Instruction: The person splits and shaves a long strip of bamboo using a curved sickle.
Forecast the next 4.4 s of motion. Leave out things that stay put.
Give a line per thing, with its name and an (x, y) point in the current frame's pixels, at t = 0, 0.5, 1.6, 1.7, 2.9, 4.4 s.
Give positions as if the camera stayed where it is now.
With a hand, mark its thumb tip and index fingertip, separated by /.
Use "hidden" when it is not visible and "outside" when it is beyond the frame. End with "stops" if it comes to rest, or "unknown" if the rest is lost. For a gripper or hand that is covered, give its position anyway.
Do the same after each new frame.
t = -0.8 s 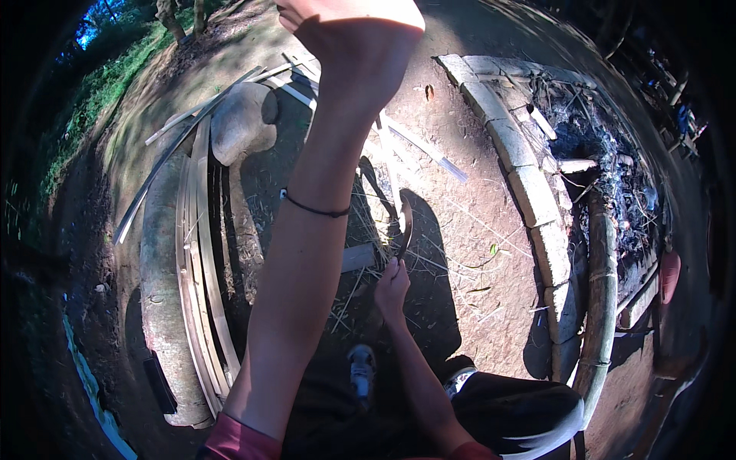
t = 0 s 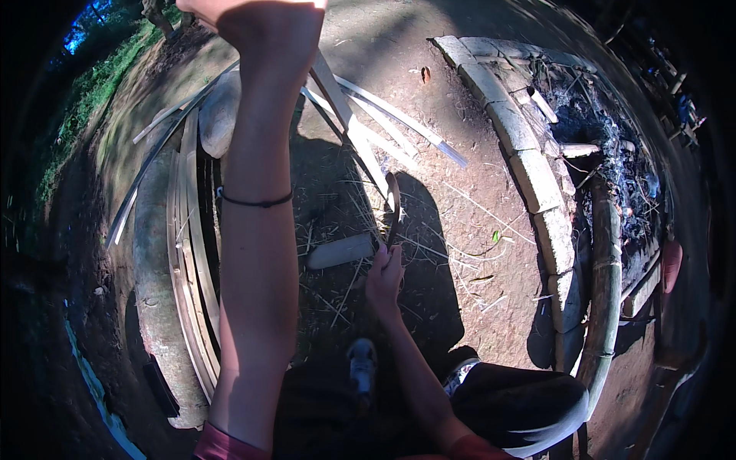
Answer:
curved sickle: (396, 214) (394, 231) (396, 234) (390, 230) (413, 221) (395, 217)
right hand: (386, 246)/(386, 257) (395, 253)/(397, 260) (391, 254)/(394, 261) (391, 254)/(395, 260) (397, 258)/(398, 266) (381, 255)/(381, 261)

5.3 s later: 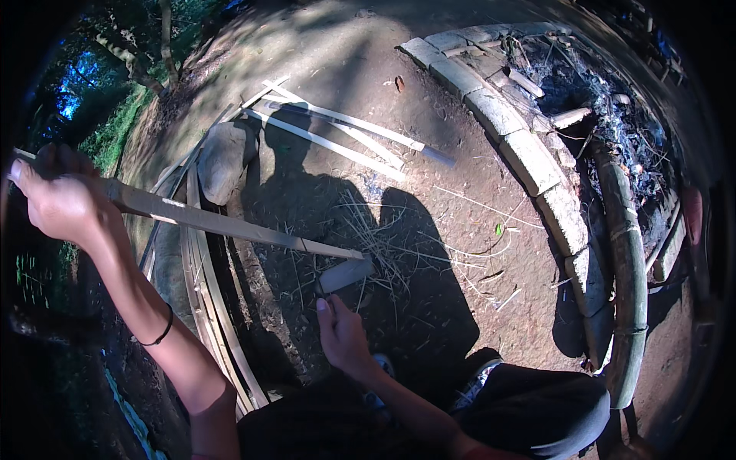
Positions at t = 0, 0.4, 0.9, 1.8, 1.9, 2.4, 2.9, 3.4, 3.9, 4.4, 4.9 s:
long bamboo strip: (207, 221) (207, 223) (198, 211) (223, 210) (228, 206) (223, 199) (206, 198) (209, 196) (215, 197) stops
curved sickle: (314, 268) (299, 259) (333, 265) (332, 265) (353, 266) (349, 268) (342, 266) (355, 267) (347, 270) (333, 265) (347, 272)
left hand: (31, 169)/(51, 145) (25, 174)/(63, 147) (39, 145)/(86, 139) (56, 129)/(94, 135) (60, 123)/(98, 126) (69, 117)/(101, 121) (59, 126)/(103, 132) (64, 132)/(104, 135) (62, 126)/(102, 120) (62, 120)/(103, 110) (62, 128)/(103, 115)
right hand: (322, 304)/(325, 317) (318, 306)/(321, 319) (338, 298)/(338, 303) (340, 293)/(339, 301) (355, 292)/(355, 299) (350, 291)/(350, 299) (342, 292)/(344, 302) (355, 288)/(357, 297) (346, 298)/(348, 307) (337, 295)/(340, 308) (348, 302)/(348, 313)

